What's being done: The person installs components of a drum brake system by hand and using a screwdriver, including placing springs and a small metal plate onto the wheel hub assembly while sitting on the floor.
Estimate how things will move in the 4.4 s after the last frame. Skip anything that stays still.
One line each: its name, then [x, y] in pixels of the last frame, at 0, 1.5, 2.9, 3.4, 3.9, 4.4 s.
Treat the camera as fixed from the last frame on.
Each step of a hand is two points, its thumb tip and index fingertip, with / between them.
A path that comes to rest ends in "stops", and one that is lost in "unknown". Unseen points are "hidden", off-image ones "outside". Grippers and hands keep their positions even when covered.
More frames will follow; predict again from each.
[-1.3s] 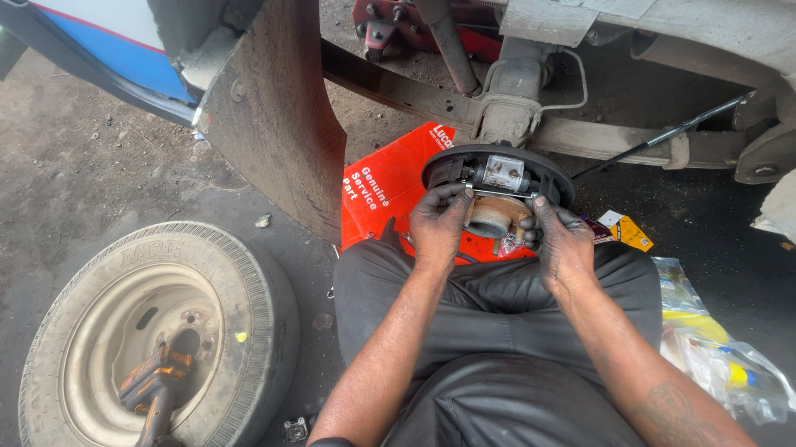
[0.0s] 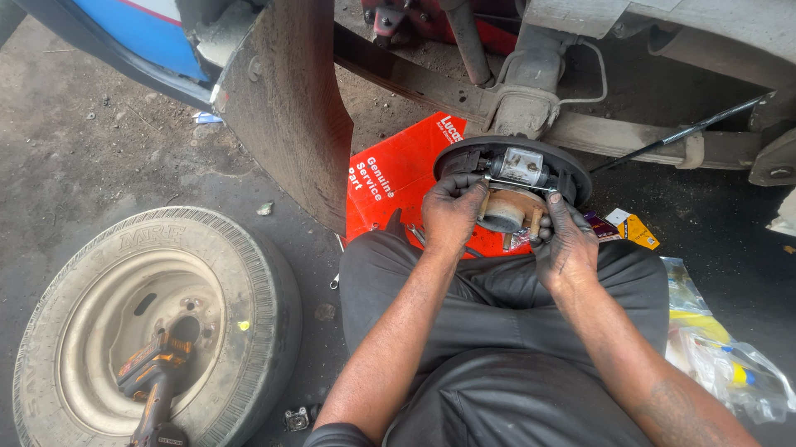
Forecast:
right hand: [553, 198]/[550, 202] [546, 214]/[549, 206] [538, 223]/[541, 203] [546, 212]/[550, 200] [551, 214]/[555, 200] [554, 215]/[557, 202]

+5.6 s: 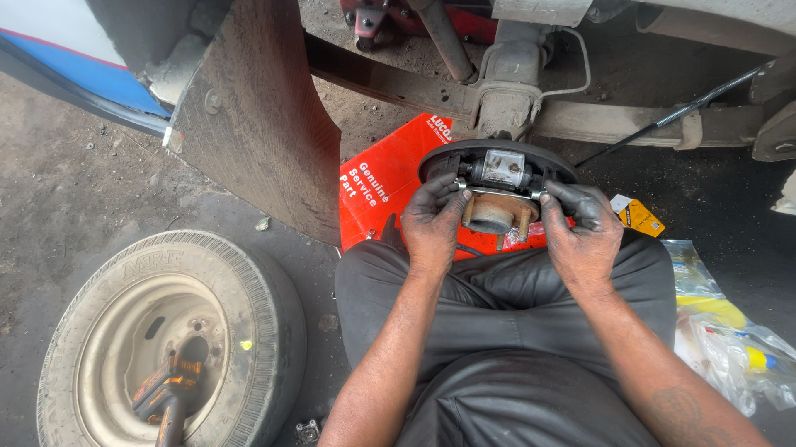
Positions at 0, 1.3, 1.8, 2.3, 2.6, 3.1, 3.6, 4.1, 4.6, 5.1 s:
thin silver brake spring rod: [501, 192] [494, 188] [485, 179] [484, 183] [485, 184] [477, 184] [483, 177] [484, 170] [470, 161] [492, 176]
left hand: [467, 194]/[455, 176] [460, 191]/[455, 190] [452, 188]/[451, 184] [447, 182]/[449, 175] [450, 185]/[454, 178] [445, 184]/[445, 179] [449, 180]/[442, 175] [454, 179]/[451, 174] stops
right hand: [546, 198]/[551, 185] [532, 197]/[544, 174] [513, 175]/[521, 154] [523, 197]/[531, 181] [526, 195]/[532, 175] [520, 190]/[526, 179] [520, 180]/[529, 165] [512, 166]/[522, 148] [488, 149]/[502, 123] [530, 181]/[547, 158]

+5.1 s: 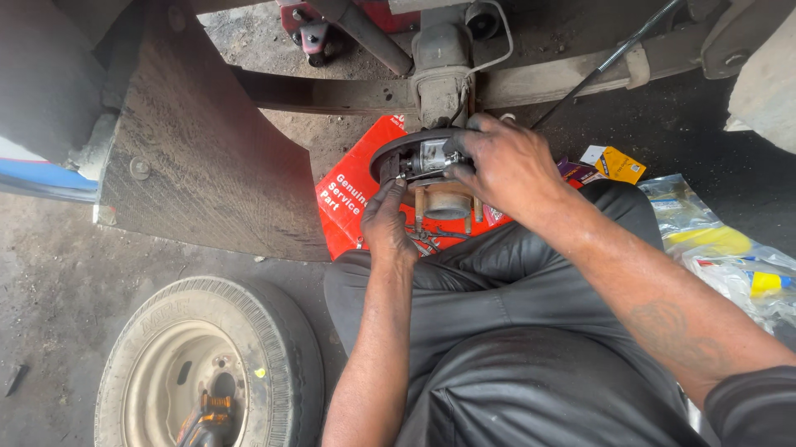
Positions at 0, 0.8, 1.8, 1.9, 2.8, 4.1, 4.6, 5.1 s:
thin silver brake spring rod: [427, 175] [441, 184] [447, 182] [452, 180] [464, 179] [434, 175] [440, 180] [440, 180]
left hand: [398, 184]/[395, 182] [404, 185]/[403, 185] [443, 193]/[439, 179] [452, 197]/[451, 178] [459, 182]/[458, 176] [466, 220]/[455, 171] [471, 245]/[463, 177] [483, 235]/[454, 174]
right hand: [456, 175]/[467, 148] [483, 200]/[489, 187] [484, 195]/[484, 177] [485, 198]/[483, 174] [481, 190]/[475, 180] [462, 170]/[474, 154] [478, 182]/[489, 162] [484, 179]/[485, 167]

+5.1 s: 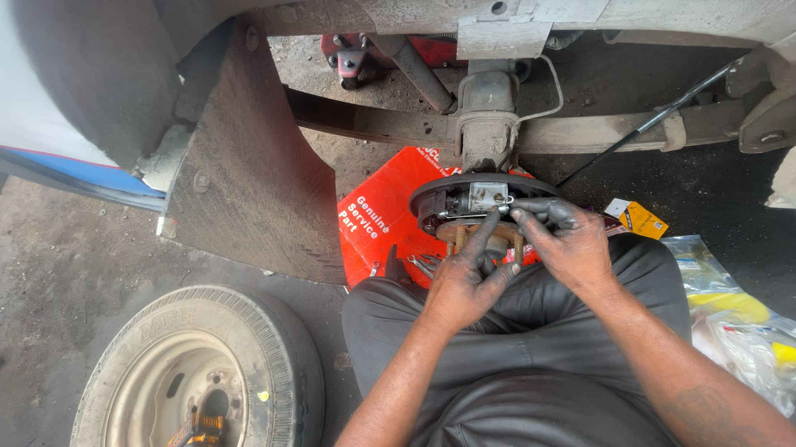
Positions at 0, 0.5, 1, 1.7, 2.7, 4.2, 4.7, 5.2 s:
thin silver brake spring rod: [474, 216] [465, 217] [445, 206] [447, 202] [442, 200] [462, 223] [455, 217] [446, 223]
left hand: [513, 274]/[488, 213] [452, 255]/[451, 241] [432, 229]/[436, 217] [434, 224]/[430, 214] [436, 225]/[434, 215] [433, 225]/[434, 220] [426, 228]/[423, 217] [421, 226]/[420, 217]
right hand: [518, 220]/[518, 208] [497, 219]/[499, 208] [465, 197]/[461, 184] [453, 205]/[468, 179] [448, 200]/[453, 182] [492, 235]/[492, 219] [498, 230]/[497, 218] [492, 243]/[485, 228]

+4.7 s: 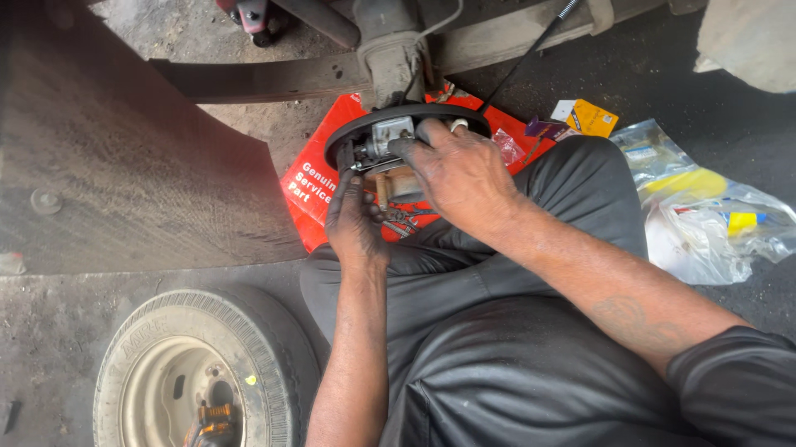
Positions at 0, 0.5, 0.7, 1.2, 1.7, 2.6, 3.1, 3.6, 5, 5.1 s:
thin silver brake spring rod: [379, 163] [371, 171] [371, 167] [360, 157] [354, 158] [379, 191] [387, 190] [398, 180] [396, 166] [394, 165]
left hand: [357, 181]/[354, 170] [351, 180]/[349, 171] [351, 181]/[350, 175] [352, 180]/[352, 169] [347, 185]/[353, 180] [412, 219]/[422, 221] [371, 193]/[379, 185] [363, 184]/[374, 190] [363, 178]/[359, 169] [363, 178]/[361, 171]
right hand: [420, 167]/[415, 153] [417, 183]/[407, 167] [407, 167]/[401, 151] [398, 167]/[370, 135] [373, 151]/[347, 114] [398, 201]/[392, 149] [414, 193]/[384, 162] [432, 179]/[429, 154] [434, 170]/[437, 152] [433, 171]/[438, 154]

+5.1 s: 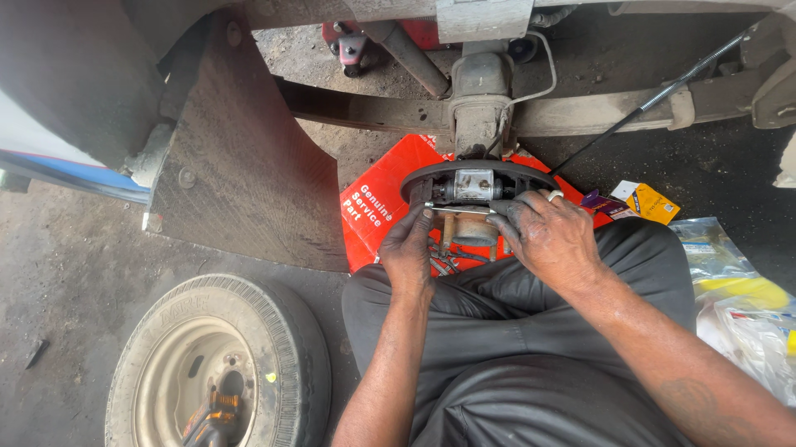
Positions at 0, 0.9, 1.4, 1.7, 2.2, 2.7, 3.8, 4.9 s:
thin silver brake spring rod: [459, 210] [455, 208] [451, 209] [448, 213] [445, 215] [444, 216] [436, 207] [446, 209]
right hand: [497, 223]/[504, 209] [510, 231]/[495, 207] [500, 233]/[490, 212] [499, 236]/[485, 213] [489, 234]/[478, 214] [486, 232]/[484, 221] [471, 234]/[475, 224] [497, 229]/[487, 210]

